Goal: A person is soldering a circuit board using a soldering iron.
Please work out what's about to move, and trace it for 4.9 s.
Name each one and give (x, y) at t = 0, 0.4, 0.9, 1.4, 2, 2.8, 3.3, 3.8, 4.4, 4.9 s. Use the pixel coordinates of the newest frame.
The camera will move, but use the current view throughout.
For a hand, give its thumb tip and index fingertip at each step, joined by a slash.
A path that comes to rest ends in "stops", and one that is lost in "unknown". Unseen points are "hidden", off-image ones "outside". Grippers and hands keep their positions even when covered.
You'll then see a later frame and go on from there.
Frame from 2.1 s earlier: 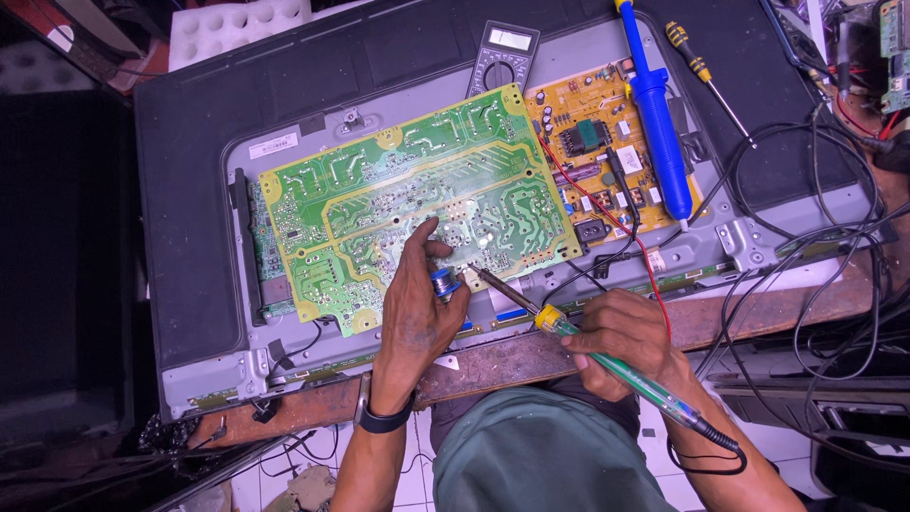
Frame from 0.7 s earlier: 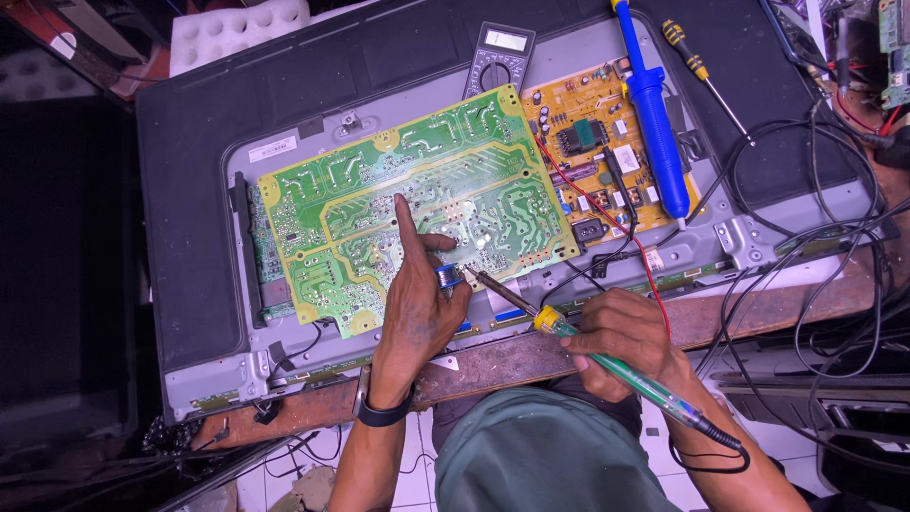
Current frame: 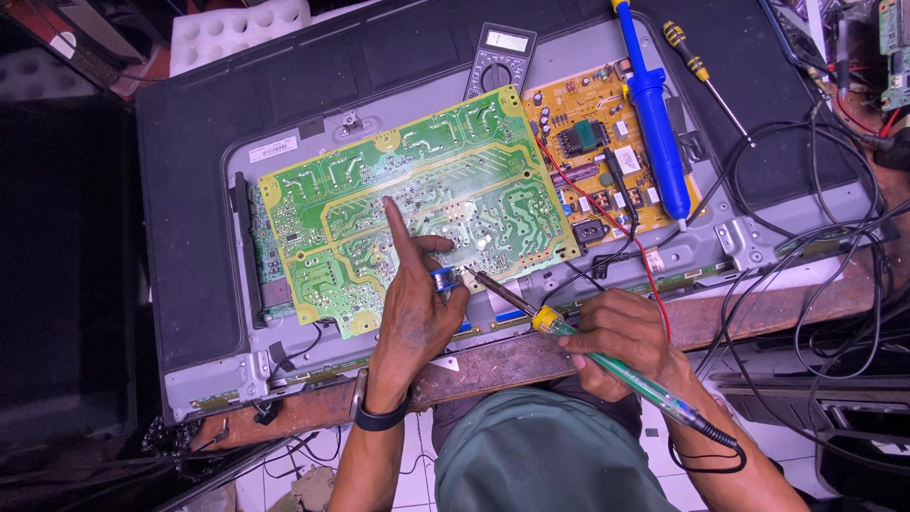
soldering iron with yellow collar: (594, 351) (572, 319) (509, 305) (556, 320) (575, 371) (570, 371) (570, 371) (577, 370) (575, 349) (563, 349)
blue spool of solder wire: (445, 279) (431, 318) (437, 341) (407, 317) (431, 305) (435, 305) (438, 303) (430, 300) (424, 292) (433, 278)
left hand: (455, 290)/(382, 204) (467, 317)/(454, 288) (476, 338)/(457, 326) (431, 294)/(433, 285) (443, 289)/(447, 280) (446, 290)/(449, 280) (446, 292)/(450, 277) (441, 288)/(443, 275) (432, 276)/(437, 265) (439, 265)/(442, 251)
right hand: (578, 353)/(561, 348) (561, 329)/(546, 320) (495, 321)/(488, 312) (535, 328)/(524, 318) (560, 377)/(545, 367) (556, 376)/(540, 366) (558, 374)/(539, 366) (564, 374)/(548, 365) (565, 355)/(549, 348) (547, 347)/(534, 344)

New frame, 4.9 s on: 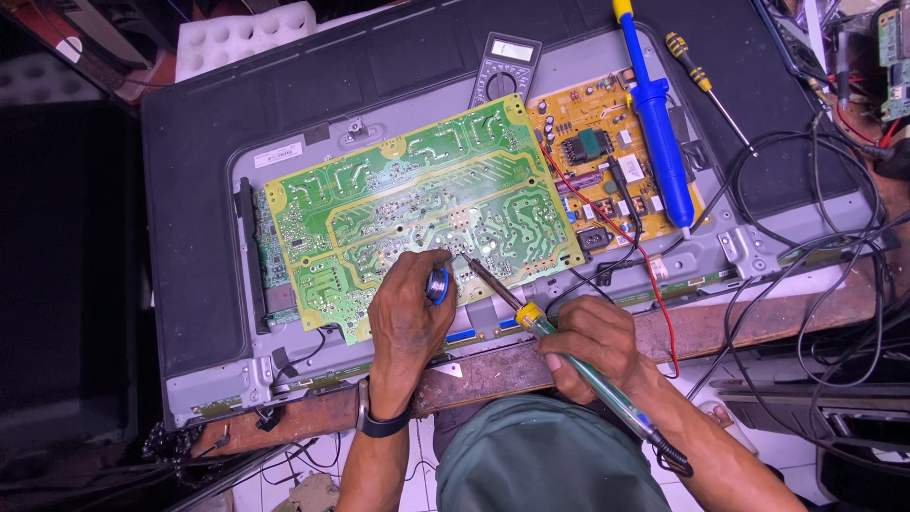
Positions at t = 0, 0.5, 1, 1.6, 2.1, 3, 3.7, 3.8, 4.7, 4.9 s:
soldering iron with yellow collar: (569, 356) (571, 357) (574, 349) (590, 338) (591, 336) (591, 336) (584, 346) (584, 347) (556, 244) (576, 251)
blue spool of solder wire: (438, 284) (440, 282) (441, 280) (446, 275) (446, 275) (446, 276) (423, 288) (419, 289) (419, 295) (420, 297)
left hand: (444, 271)/(448, 258) (446, 267)/(450, 256) (448, 267)/(450, 249) (452, 263)/(449, 238) (454, 265)/(451, 239) (453, 264)/(450, 237) (434, 271)/(426, 240) (431, 271)/(423, 243) (428, 272)/(422, 253) (430, 273)/(423, 257)
right hand: (553, 354)/(540, 351) (557, 357)/(542, 355) (561, 352)/(546, 349) (575, 341)/(563, 339) (576, 338)/(563, 336) (577, 341)/(562, 338) (570, 347)/(555, 345) (568, 350)/(554, 347) (549, 252)/(548, 223) (567, 255)/(571, 235)

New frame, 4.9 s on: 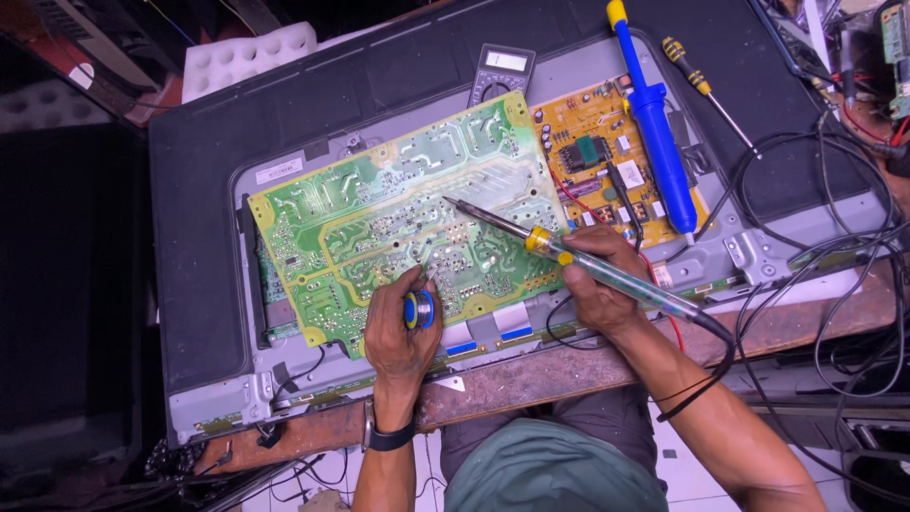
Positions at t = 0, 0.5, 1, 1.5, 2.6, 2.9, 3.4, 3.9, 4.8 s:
green circuit board: (409, 220) (419, 232) (411, 223) (405, 217) (388, 224) (398, 225) (393, 223) (399, 236) (401, 235)
soldering iron with yellow collar: (576, 259) (602, 240) (583, 228) (575, 230) (582, 235) (584, 236) (574, 248) (570, 280) (593, 305)
blue spool of solder wire: (418, 309) (416, 307) (415, 321) (414, 316) (406, 324) (405, 324) (405, 325) (407, 305) (421, 302)
left hand: (428, 284)/(420, 267) (427, 281)/(421, 265) (422, 296)/(423, 285) (420, 289)/(421, 280) (424, 299)/(420, 289) (425, 296)/(421, 289) (422, 299)/(421, 293) (411, 285)/(418, 274) (431, 288)/(426, 277)
right hand: (566, 263)/(570, 242) (603, 250)/(596, 219) (567, 244)/(564, 223) (559, 252)/(554, 230) (569, 265)/(571, 245) (570, 270)/(574, 252) (564, 272)/(566, 254) (552, 284)/(542, 255) (578, 312)/(555, 286)

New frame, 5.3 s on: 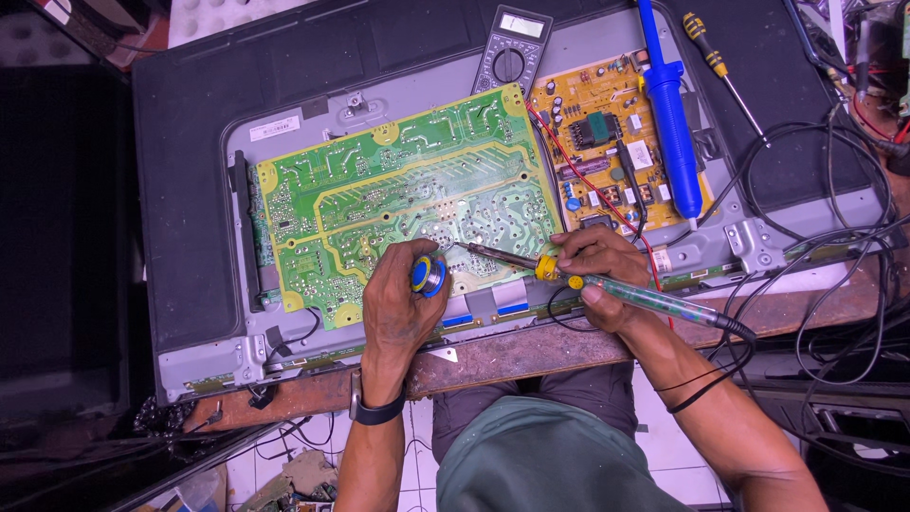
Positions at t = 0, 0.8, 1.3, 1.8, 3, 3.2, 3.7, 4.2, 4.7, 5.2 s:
soldering iron with yellow collar: (600, 284) (600, 286) (600, 285) (594, 286) (592, 288) (591, 288) (585, 291) stops
right hand: (585, 292)/(561, 267) (586, 291)/(564, 266) (584, 292)/(562, 267) (579, 296)/(556, 271) (573, 296)/(552, 271) (576, 298)/(554, 273) (567, 299)/(547, 275) (572, 297)/(550, 274) (570, 299)/(548, 275) (564, 301)/(543, 278)

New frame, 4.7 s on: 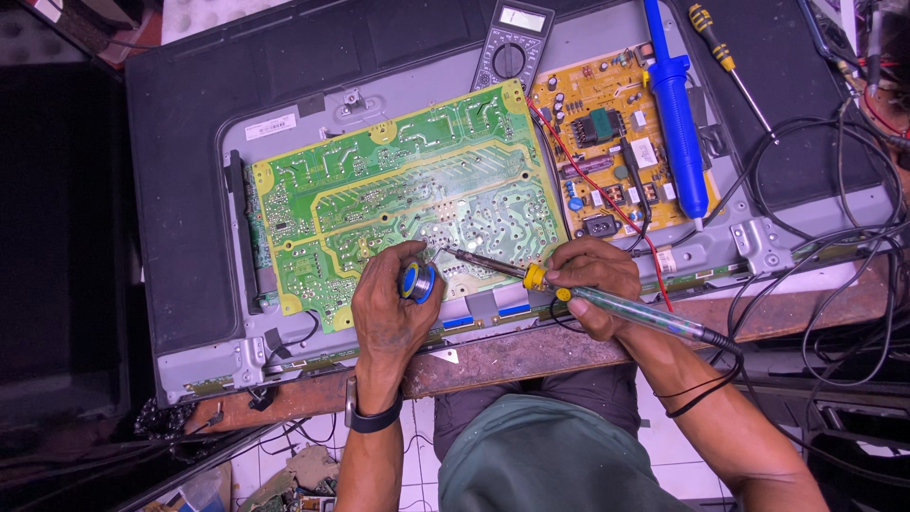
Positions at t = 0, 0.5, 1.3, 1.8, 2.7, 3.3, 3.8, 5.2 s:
soldering iron with yellow collar: (587, 294) (583, 298) (560, 232) (581, 321) (567, 372) (571, 371) (576, 364) (551, 233)
blue spool of solder wire: (417, 280) (416, 281) (380, 301) (381, 321) (417, 308) (421, 308) (423, 304) (313, 282)
left hand: (429, 265)/(422, 244) (429, 266)/(423, 245) (397, 278)/(391, 263) (396, 301)/(396, 292) (425, 294)/(431, 288) (431, 295)/(435, 287) (431, 293)/(435, 285) (328, 265)/(317, 252)
right hand: (572, 302)/(550, 277) (566, 304)/(544, 280) (553, 262)/(548, 224) (566, 330)/(551, 301) (547, 374)/(532, 348) (549, 371)/(534, 345) (554, 363)/(537, 338) (543, 233)/(536, 199)

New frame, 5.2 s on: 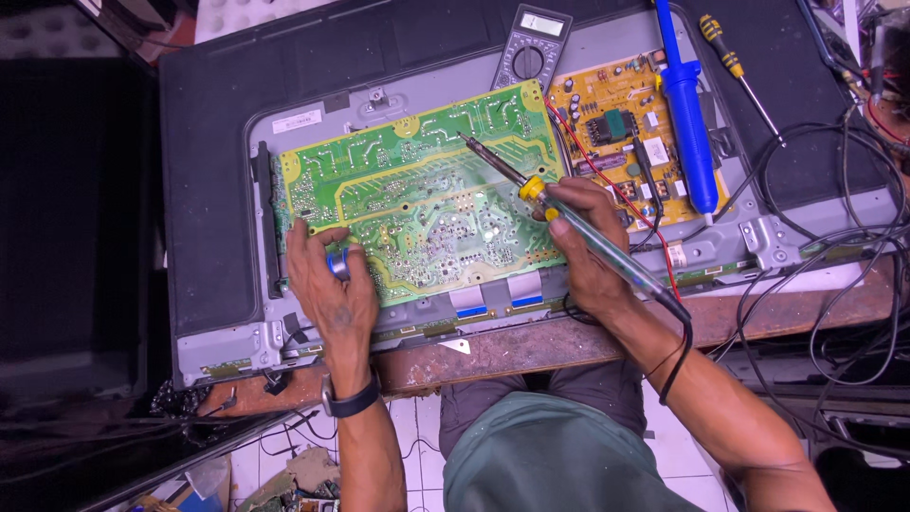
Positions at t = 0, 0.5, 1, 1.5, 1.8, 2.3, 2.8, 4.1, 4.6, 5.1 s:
soldering iron with yellow collar: (569, 219) (580, 220) (582, 250) (599, 263) (606, 290) (597, 315) (596, 317) (582, 326) (580, 324) (591, 313)
blue spool of solder wire: (338, 263) (339, 276) (340, 292) stops
left hand: (353, 247)/(343, 235) (348, 256)/(342, 243) (347, 266)/(344, 259) stops
right hand: (561, 218)/(555, 187) (578, 222)/(573, 195) (586, 265)/(582, 239) (598, 259)/(585, 244) (601, 287)/(588, 275) (581, 313)/(568, 299) (579, 317)/(565, 301) (565, 327)/(550, 309) (567, 325)/(552, 308) (579, 316)/(568, 294)

